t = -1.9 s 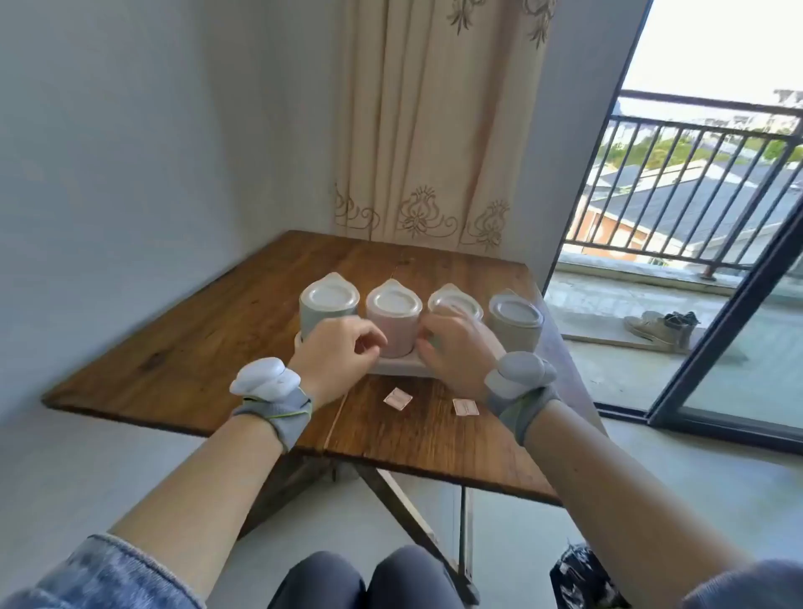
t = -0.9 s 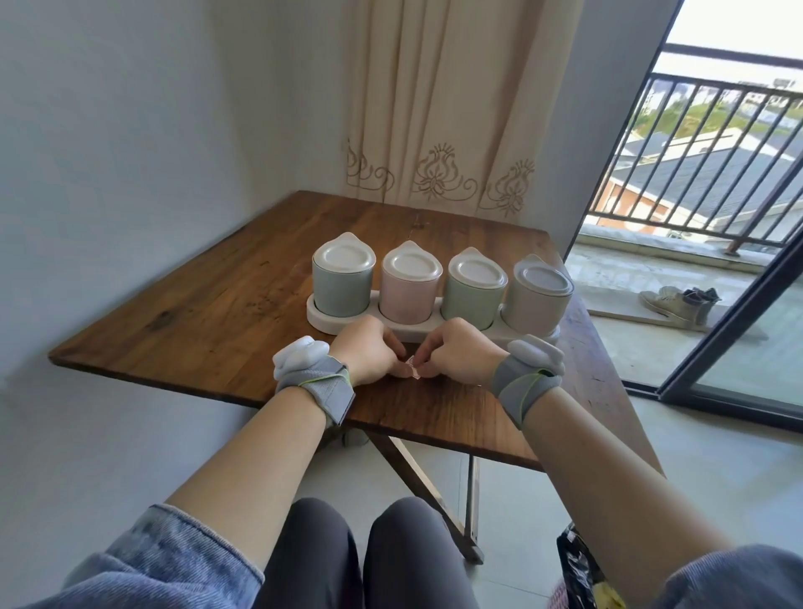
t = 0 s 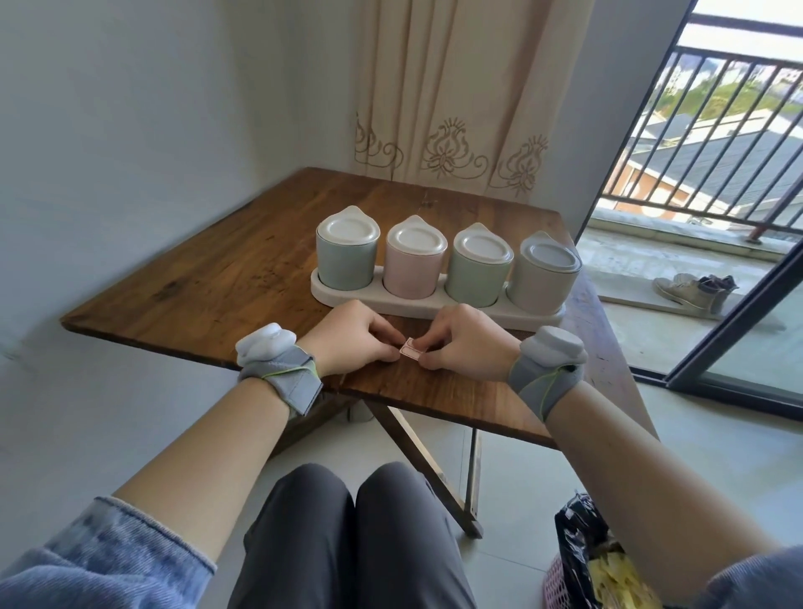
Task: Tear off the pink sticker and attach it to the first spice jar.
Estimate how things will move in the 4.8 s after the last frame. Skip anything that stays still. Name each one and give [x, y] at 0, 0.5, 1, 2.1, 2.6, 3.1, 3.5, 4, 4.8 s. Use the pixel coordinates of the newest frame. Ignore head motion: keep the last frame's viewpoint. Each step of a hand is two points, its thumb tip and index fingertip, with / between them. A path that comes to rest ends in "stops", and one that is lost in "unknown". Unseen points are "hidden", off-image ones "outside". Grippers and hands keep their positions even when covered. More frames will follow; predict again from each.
yellow-backed sticker sheet: [410, 349] [405, 386] [405, 303] [398, 306] [395, 310] [397, 316] [399, 317] [398, 320] [395, 327]
left hand: [402, 349]/[411, 340] [384, 357]/[407, 358] [406, 293]/[411, 314] [390, 300]/[400, 304] [390, 302]/[398, 306] [393, 304]/[399, 309] [394, 305]/[400, 310] [394, 308]/[400, 311] [387, 321]/[391, 323]
right hand: [415, 356]/[407, 345] [404, 404]/[398, 381] [414, 303]/[409, 297] [407, 294]/[403, 306] [403, 298]/[399, 303] [398, 295]/[398, 306] [399, 295]/[399, 307] [401, 296]/[401, 309] [420, 289]/[420, 310]

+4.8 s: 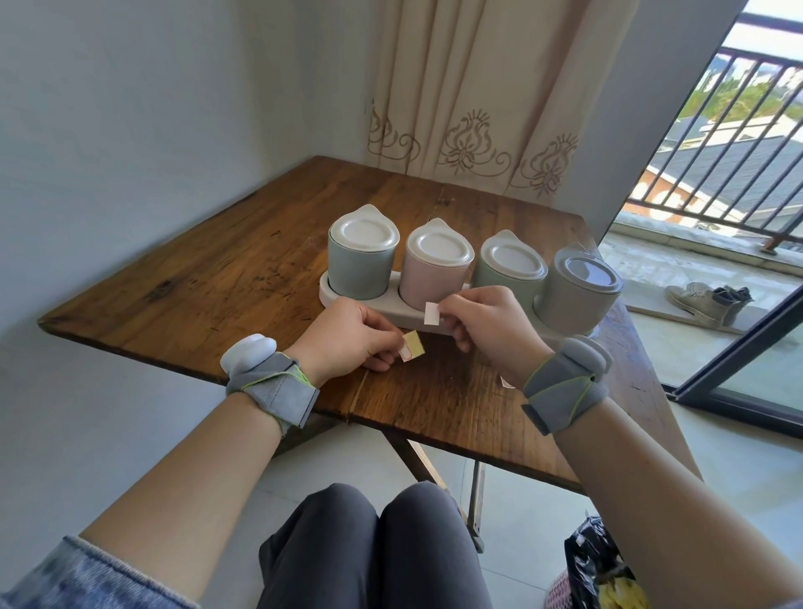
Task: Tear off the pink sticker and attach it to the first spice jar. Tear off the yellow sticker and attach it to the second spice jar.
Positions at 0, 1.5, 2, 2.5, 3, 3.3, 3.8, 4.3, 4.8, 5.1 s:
yellow-backed sticker sheet: [412, 345] [402, 353] [402, 353] [402, 353] [402, 353] [402, 353] [402, 353] [402, 353] [410, 358] [411, 323]
small pink-bordered sticker: [432, 314] [357, 275] stops
small pink-bordered sticker: [405, 352] [397, 356] [397, 356] [397, 356] [397, 356] [397, 356] [397, 356] [401, 341] [406, 326] [408, 316]
left hand: [404, 338]/[407, 340] [327, 271]/[358, 226] [350, 267]/[359, 231] [350, 265]/[357, 229] [351, 271]/[358, 231] [348, 266]/[358, 230] [354, 298]/[365, 290] [405, 357]/[390, 348] [408, 352]/[408, 341] [413, 327]/[408, 327]
right hand: [442, 305]/[441, 328] [373, 270]/[366, 281] [373, 266]/[366, 272] [355, 260]/[375, 277] [367, 259]/[379, 272] [378, 259]/[379, 268] [396, 298]/[388, 297] [414, 348]/[397, 338] [418, 351]/[415, 354] [420, 323]/[421, 329]

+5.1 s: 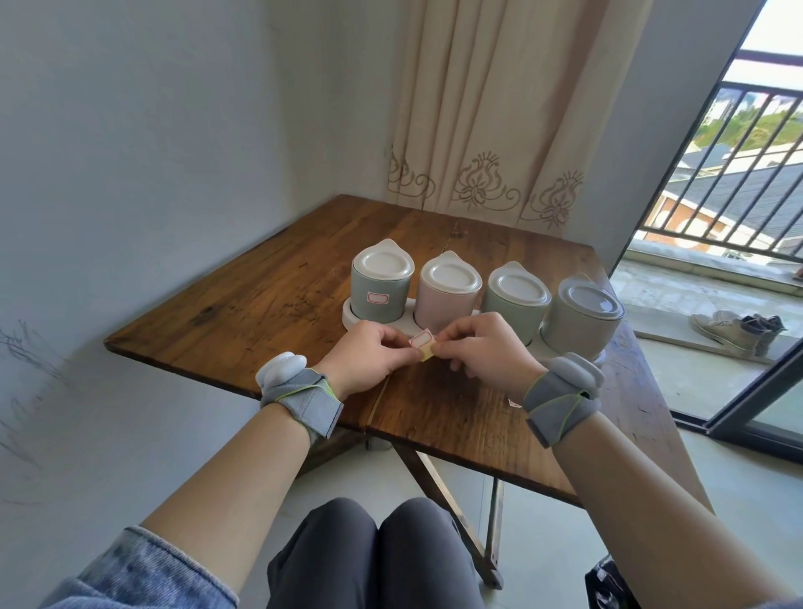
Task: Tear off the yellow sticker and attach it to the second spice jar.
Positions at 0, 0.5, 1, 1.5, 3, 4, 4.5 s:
yellow-backed sticker sheet: [424, 345] [431, 354] [427, 348] [425, 355] [427, 363] [439, 372] [442, 372]
small pink-bordered sticker: [422, 339] [433, 345] [429, 341] hidden hidden [459, 338] [465, 341]
left hand: [426, 349]/[422, 348] [429, 343]/[430, 349] [421, 339]/[427, 344] [419, 343]/[427, 347] [423, 350]/[429, 353] [435, 365]/[433, 359] [464, 346]/[461, 333]
right hand: [432, 345]/[433, 350] [440, 343]/[439, 355] [436, 344]/[438, 351] [431, 340]/[426, 343] [433, 339]/[433, 353] [466, 332]/[463, 347] [474, 339]/[476, 345]

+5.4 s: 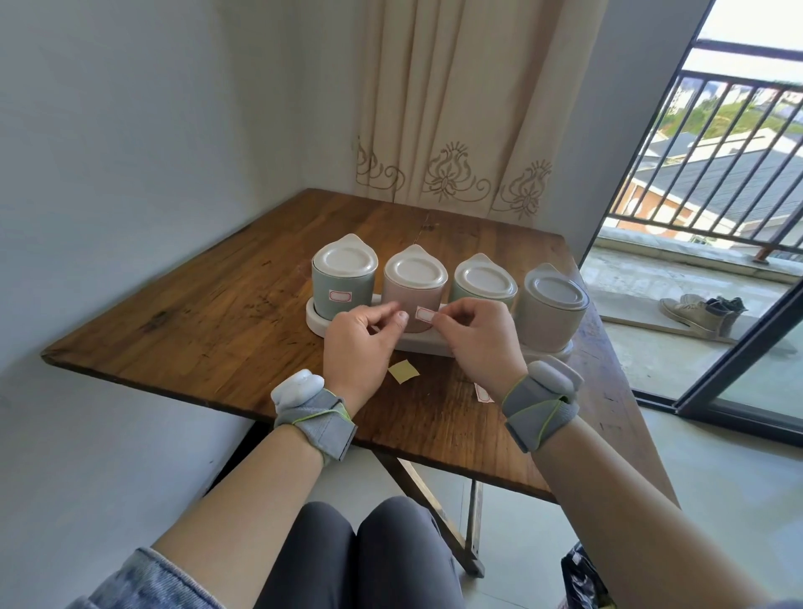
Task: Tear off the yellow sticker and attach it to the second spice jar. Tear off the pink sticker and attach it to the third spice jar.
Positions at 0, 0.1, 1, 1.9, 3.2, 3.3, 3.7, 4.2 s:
left hand: [403, 307]/[397, 295] [393, 302]/[391, 283] [398, 298]/[411, 269] [397, 296]/[410, 271] [413, 292]/[428, 272] [437, 321]/[453, 310] [487, 391]/[477, 376] [483, 393]/[481, 386]
right hand: [435, 312]/[430, 321] [432, 311]/[427, 317] [422, 305]/[417, 313] [428, 297]/[434, 306] [459, 319]/[458, 325] [478, 337]/[476, 339] [492, 401]/[495, 387] [490, 401]/[489, 383]

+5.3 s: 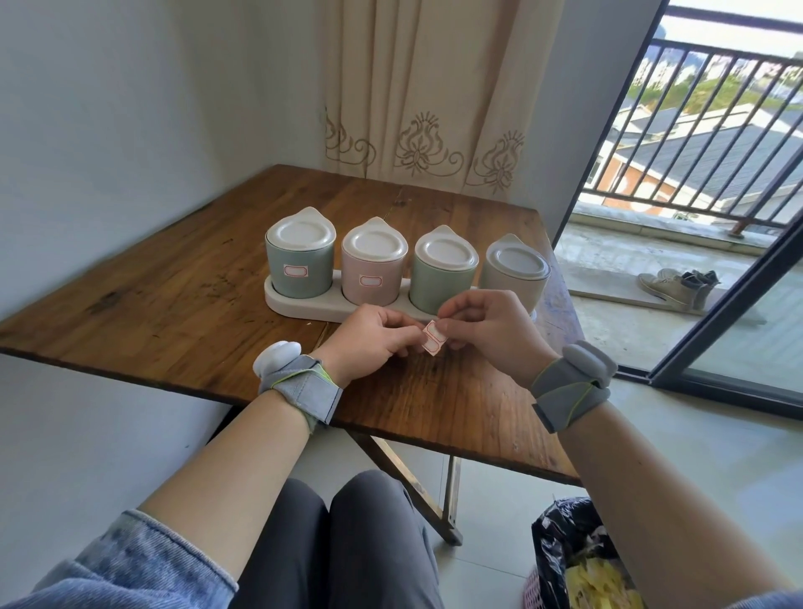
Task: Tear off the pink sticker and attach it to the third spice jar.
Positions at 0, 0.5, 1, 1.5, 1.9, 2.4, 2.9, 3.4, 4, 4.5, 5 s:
yellow-backed sticker sheet: [433, 338] [430, 341] [431, 349] [432, 350] [433, 350] [442, 357] stops
small pink-bordered sticker: hidden hidden hidden hidden hidden [463, 328] [463, 328] [460, 312] [459, 299] [447, 297] [443, 293]
left hand: [423, 332]/[432, 335] [425, 332]/[434, 335] [426, 334]/[431, 342] [427, 335]/[431, 343] [428, 339]/[432, 345] [438, 353]/[436, 352] [461, 330]/[463, 314] [455, 307]/[452, 306] [429, 288]/[426, 280] [422, 295]/[444, 252] [435, 285]/[443, 255]
right hand: [438, 325]/[439, 320] [437, 328]/[436, 326] [434, 323]/[432, 335] [437, 323]/[434, 340] [440, 326]/[438, 342] [473, 325]/[472, 338] [469, 332]/[477, 334] [466, 316]/[463, 319] [467, 299]/[462, 310] [463, 290]/[459, 295] [459, 286]/[455, 294]

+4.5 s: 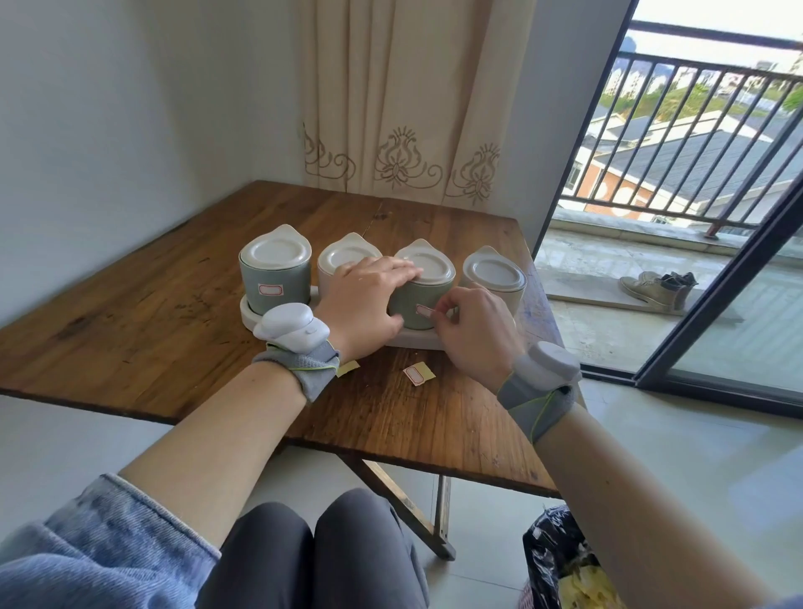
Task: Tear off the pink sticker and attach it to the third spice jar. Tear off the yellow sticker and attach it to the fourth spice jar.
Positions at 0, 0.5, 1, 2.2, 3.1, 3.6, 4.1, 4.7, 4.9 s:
yellow-backed sticker sheet: [418, 373] [418, 373] [418, 373] [418, 373] [418, 373] [416, 372] [420, 372] [429, 354] [432, 337]
left hand: [400, 309]/[420, 265] [412, 299]/[419, 268] [414, 299]/[419, 269] [413, 300]/[421, 272] [401, 290]/[415, 267] [425, 381]/[406, 367] [425, 379]/[416, 367] [429, 352]/[423, 339] [424, 344]/[425, 342]
right hand: [440, 303]/[437, 307] [436, 299]/[433, 307] [441, 299]/[436, 312] [437, 291]/[448, 297] [452, 307]/[443, 311] [427, 366]/[414, 356] [421, 369]/[427, 365] [437, 354]/[435, 359] [438, 346]/[433, 349]

